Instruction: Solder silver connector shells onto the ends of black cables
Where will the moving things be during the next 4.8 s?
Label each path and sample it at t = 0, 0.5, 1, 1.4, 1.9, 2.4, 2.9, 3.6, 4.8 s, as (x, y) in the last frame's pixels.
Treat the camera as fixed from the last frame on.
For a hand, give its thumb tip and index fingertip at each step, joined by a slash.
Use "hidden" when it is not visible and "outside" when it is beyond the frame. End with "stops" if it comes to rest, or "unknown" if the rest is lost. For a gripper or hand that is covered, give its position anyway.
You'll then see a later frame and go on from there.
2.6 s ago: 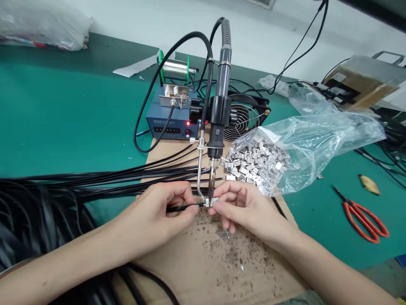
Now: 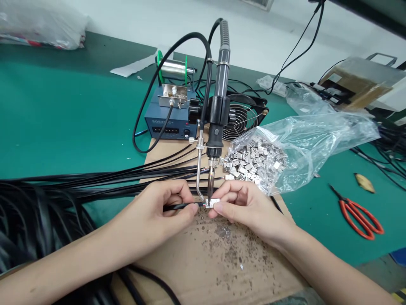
right hand: (207, 210)/(213, 203) (208, 210)/(213, 205) (210, 207)/(213, 204) (207, 215)/(213, 204) (206, 209)/(212, 205) (208, 212)/(212, 206) (211, 212)/(213, 207) (209, 213)/(213, 207) (208, 222)/(213, 209)

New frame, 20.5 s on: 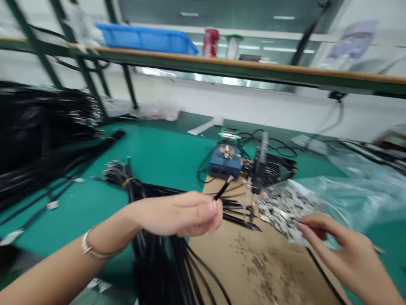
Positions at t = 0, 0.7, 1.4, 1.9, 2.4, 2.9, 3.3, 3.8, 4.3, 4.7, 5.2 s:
black cable: (220, 192) (238, 244) (237, 260) (236, 250) (231, 255) (235, 247) (237, 262) (238, 264) (226, 213) (231, 219) (231, 222)
silver connector shell: hidden hidden (252, 272) (248, 276) (242, 268) (250, 267) (257, 262) (264, 256) (269, 251) (255, 225) (256, 225)
left hand: (227, 200)/(205, 230) (252, 263)/(256, 279) (252, 261)/(235, 267) (247, 255)/(219, 251) (237, 259)/(220, 260) (245, 253)/(232, 259) (248, 276)/(228, 281) (251, 259)/(225, 270) (231, 220)/(229, 223) (248, 225)/(240, 228) (246, 226)/(238, 232)
right hand: (307, 235)/(305, 235) (263, 274)/(266, 280) (246, 259)/(257, 274) (243, 265)/(244, 265) (236, 253)/(248, 268) (245, 257)/(250, 262) (243, 265)/(247, 273) (239, 276)/(254, 285) (266, 256)/(270, 251) (250, 227)/(254, 223) (252, 229)/(254, 224)

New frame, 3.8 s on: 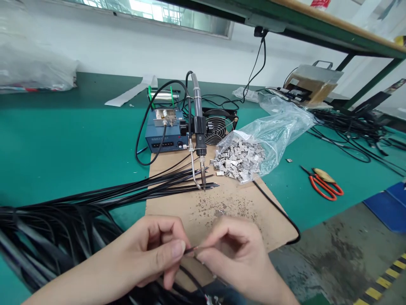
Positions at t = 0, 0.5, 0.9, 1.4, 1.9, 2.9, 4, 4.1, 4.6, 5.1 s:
black cable: (187, 251) (173, 194) (182, 197) stops
silver connector shell: (217, 217) (222, 208) (208, 190) stops
left hand: (196, 243)/(178, 261) (182, 198)/(179, 203) (201, 194)/(194, 201) (199, 196)/(193, 205) (199, 195)/(194, 202) stops
right hand: (191, 261)/(209, 256) (221, 214)/(223, 207) (203, 194)/(207, 188) (203, 197)/(206, 190) (205, 190)/(207, 188) stops

